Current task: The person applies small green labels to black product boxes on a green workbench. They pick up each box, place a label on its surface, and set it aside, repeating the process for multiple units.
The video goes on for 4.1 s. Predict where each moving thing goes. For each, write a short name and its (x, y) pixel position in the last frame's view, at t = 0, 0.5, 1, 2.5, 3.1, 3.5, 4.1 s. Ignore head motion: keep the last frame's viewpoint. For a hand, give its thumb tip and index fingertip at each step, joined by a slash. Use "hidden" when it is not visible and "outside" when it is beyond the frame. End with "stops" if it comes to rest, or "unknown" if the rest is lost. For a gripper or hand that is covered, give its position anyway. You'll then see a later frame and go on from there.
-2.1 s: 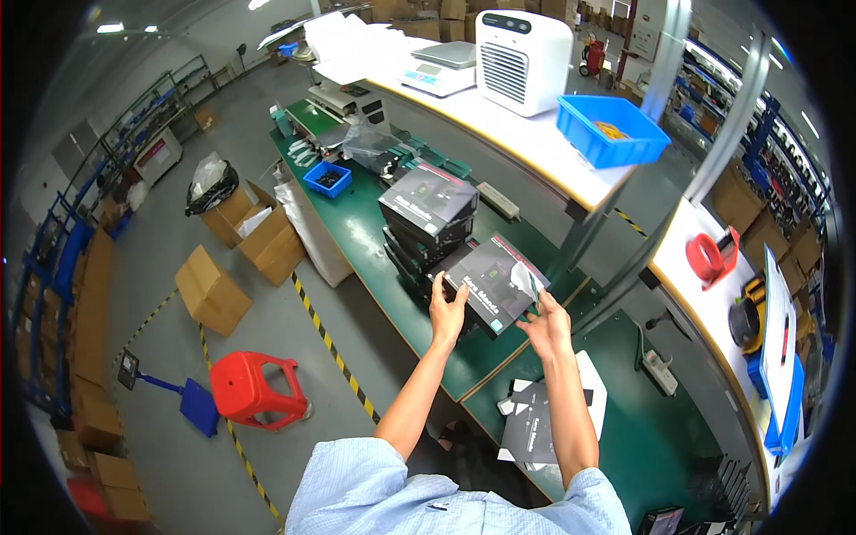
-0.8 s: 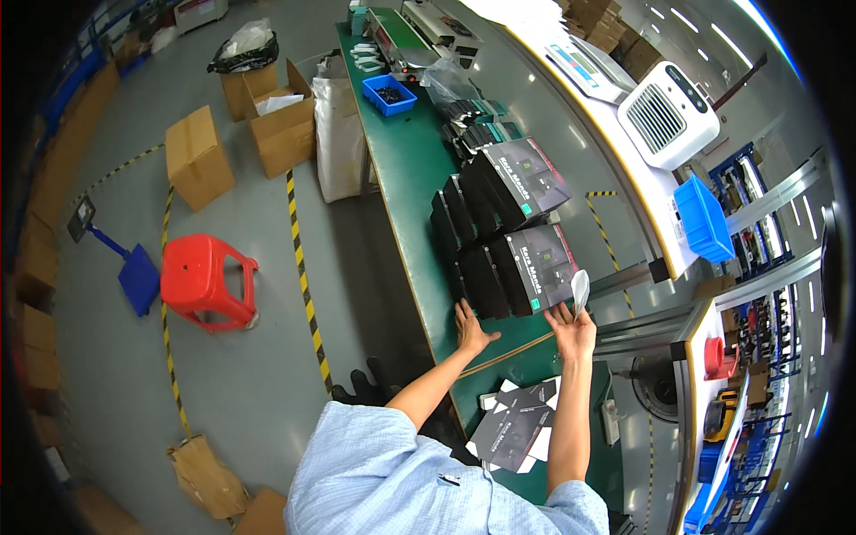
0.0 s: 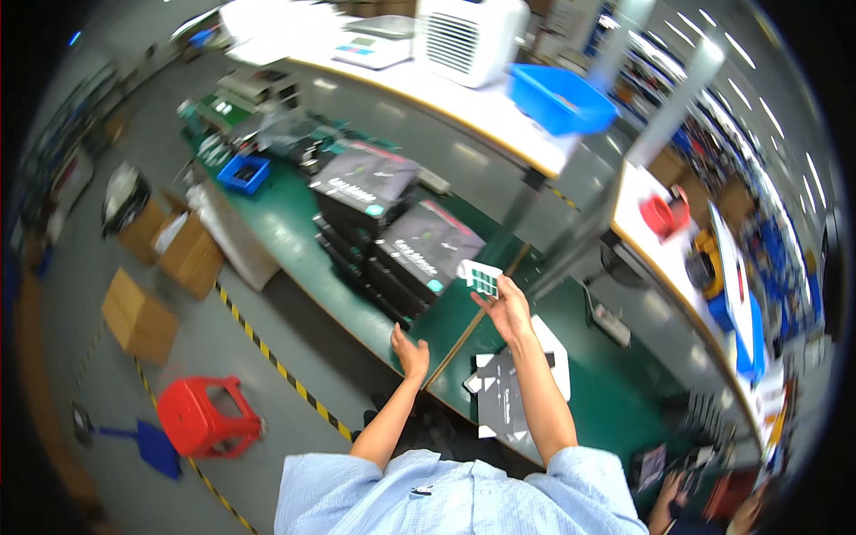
white sheet of green labels: (480, 278) (536, 439) (607, 480) (487, 278) (444, 253) (527, 312) (579, 435)
black product box: (649, 467) (649, 467) (651, 464) (477, 253) (431, 227) (441, 225) (441, 225)
left hand: (420, 341)/(396, 325) (484, 383)/(479, 347) (518, 411)/(525, 381) (424, 258)/(400, 248) (387, 241)/(359, 238) (522, 323)/(521, 291) (569, 427)/(568, 421)
right hand: (503, 276)/(492, 276) (554, 441)/(548, 441) (621, 479)/(618, 481) (518, 271)/(505, 272) (474, 245)/(463, 250) (549, 306)/(544, 310) (586, 433)/(580, 434)

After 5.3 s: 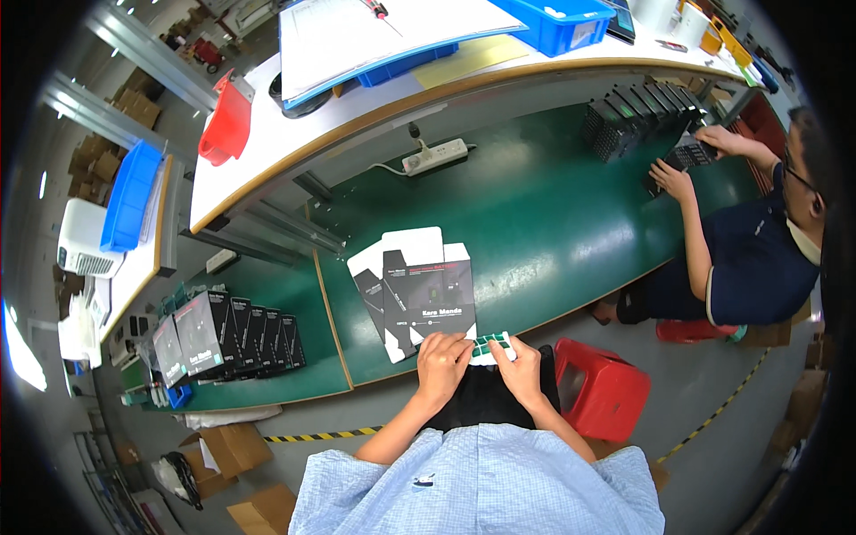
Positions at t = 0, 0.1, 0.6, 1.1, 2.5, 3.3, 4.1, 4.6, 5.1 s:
white sheet of green labels: (490, 348) (487, 352) (513, 382) (512, 384) (509, 384) (541, 284) (536, 312) (520, 328) (512, 331)
black printed folding carton: (428, 292) (428, 292) (428, 292) (428, 292) (428, 292) (493, 269) (720, 168) stops
left hand: (469, 349)/(467, 344) (467, 353)/(465, 348) (465, 313)/(462, 312) (463, 311)/(461, 311) (460, 300)/(459, 294) (409, 322)/(390, 308) (526, 320)/(517, 300) (507, 332)/(503, 319) (498, 337)/(493, 331)
right hand: (495, 344)/(497, 343) (492, 347)/(494, 348) (520, 380)/(516, 381) (519, 382)/(515, 383) (516, 383)/(512, 383) (549, 283)/(549, 275) (540, 309)/(537, 308) (526, 321)/(523, 321) (516, 325)/(513, 323)

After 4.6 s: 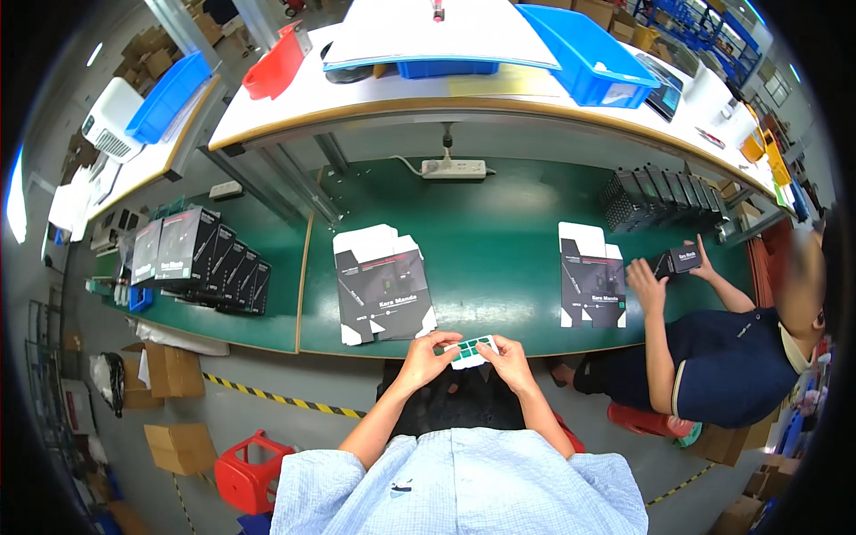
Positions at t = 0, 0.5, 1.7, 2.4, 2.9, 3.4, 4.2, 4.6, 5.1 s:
white sheet of green labels: (471, 352) (463, 352) (464, 345) (466, 345) (466, 345) (467, 346) (459, 343) (490, 359) (499, 369)
black printed folding carton: (387, 288) (387, 288) (387, 288) (387, 288) (387, 288) (387, 288) (373, 296) (375, 287) (525, 255)
left hand: (457, 350)/(458, 338) (447, 353)/(445, 346) (417, 307)/(417, 306) (419, 302)/(418, 301) (419, 304)/(417, 302) (424, 307)/(417, 300) (340, 314)/(326, 328) (340, 296)/(321, 293) (474, 292)/(460, 277)
right hand: (479, 347)/(477, 347) (468, 348)/(466, 345) (471, 341)/(468, 342) (473, 341)/(469, 343) (472, 341)/(469, 343) (473, 341)/(470, 342) (466, 338)/(464, 340) (496, 356)/(493, 356) (507, 365)/(502, 365)

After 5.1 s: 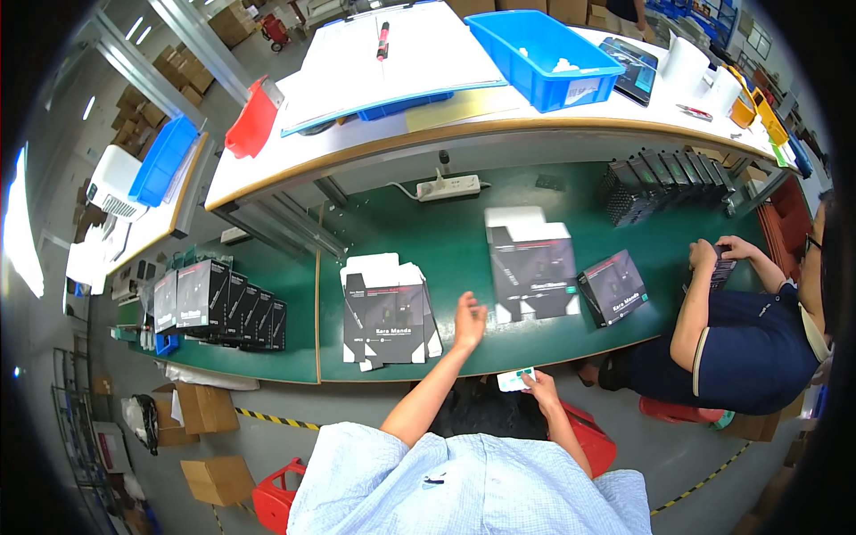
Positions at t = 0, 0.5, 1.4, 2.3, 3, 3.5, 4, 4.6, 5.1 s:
white sheet of green labels: (516, 380) (476, 366) (467, 368) (479, 360) (478, 361) (479, 361) (477, 361) (478, 360) (487, 365)
left hand: (481, 308)/(467, 294) (419, 348)/(404, 331) (462, 361)/(460, 357) (438, 323)/(437, 323) (442, 324)/(440, 321) (442, 323)/(439, 321) (442, 325)/(438, 321) (399, 320)/(376, 304) (353, 335)/(340, 330)
right hand: (523, 375)/(519, 375) (483, 360)/(480, 361) (473, 360)/(472, 359) (489, 352)/(488, 354) (490, 353)/(488, 356) (490, 353)/(488, 356) (489, 352)/(487, 356) (488, 352)/(488, 356) (496, 357)/(493, 360)

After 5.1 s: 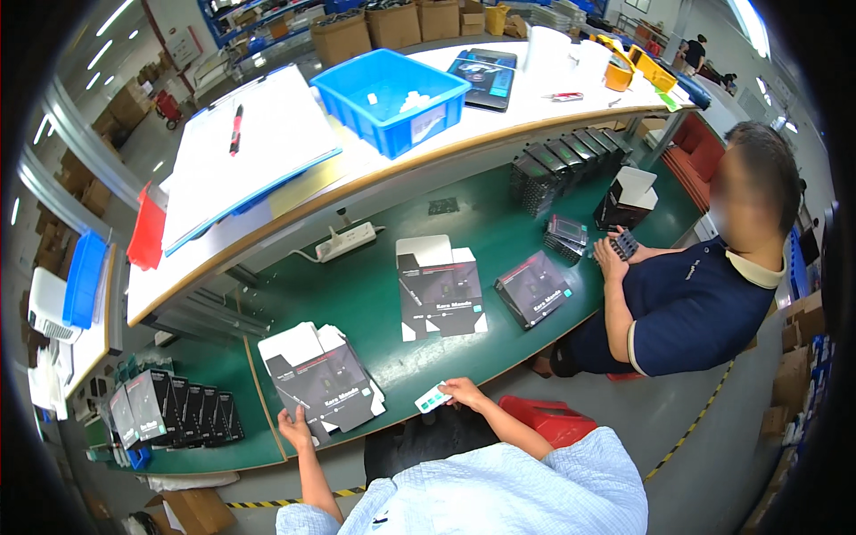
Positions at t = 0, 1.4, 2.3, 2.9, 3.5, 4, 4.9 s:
white sheet of green labels: (433, 397) (538, 357) (281, 439) (286, 421) (353, 423) (373, 425) (403, 413)
black printed folding carton: (322, 384) (441, 301) stops
black product box: (534, 289) (533, 318) (260, 404) (252, 408) stops
left hand: (299, 408)/(286, 407) (514, 332)/(505, 311) (257, 427)/(248, 426) (265, 429)/(257, 429) (349, 420)/(349, 408) (367, 419)/(366, 414) (363, 390)/(362, 389)
right hand: (438, 387)/(438, 390) (553, 348)/(548, 344) (278, 426)/(282, 428) (286, 410)/(291, 412) (362, 413)/(362, 410) (380, 415)/(381, 413) (412, 402)/(414, 403)

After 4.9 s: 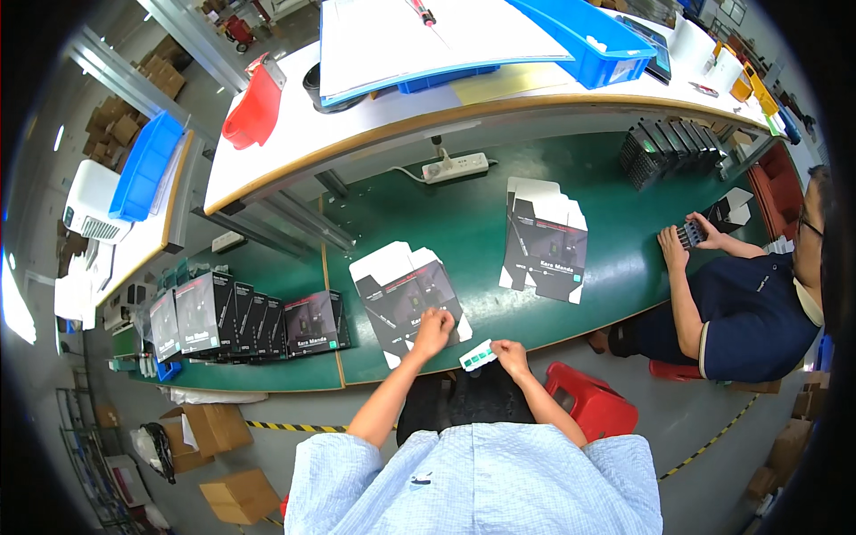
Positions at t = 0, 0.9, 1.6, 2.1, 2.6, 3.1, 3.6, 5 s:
white sheet of green labels: (479, 354) (479, 354) (478, 355) (478, 355) (478, 354) (479, 359) (520, 358) (590, 324)
black printed folding carton: (546, 249) (546, 249) (546, 249) (546, 249) (546, 249) (546, 249) hidden (532, 233)
black printed folding carton: (409, 304) (409, 304) (409, 304) (409, 304) (407, 302) (406, 306) (559, 256) (636, 242)
left hand: (450, 323)/(449, 322) (450, 308)/(448, 309) (450, 309)/(449, 311) (458, 314)/(450, 310) (431, 300)/(423, 286) (392, 333)/(355, 325) (522, 273)/(496, 256) (507, 256)/(501, 250)

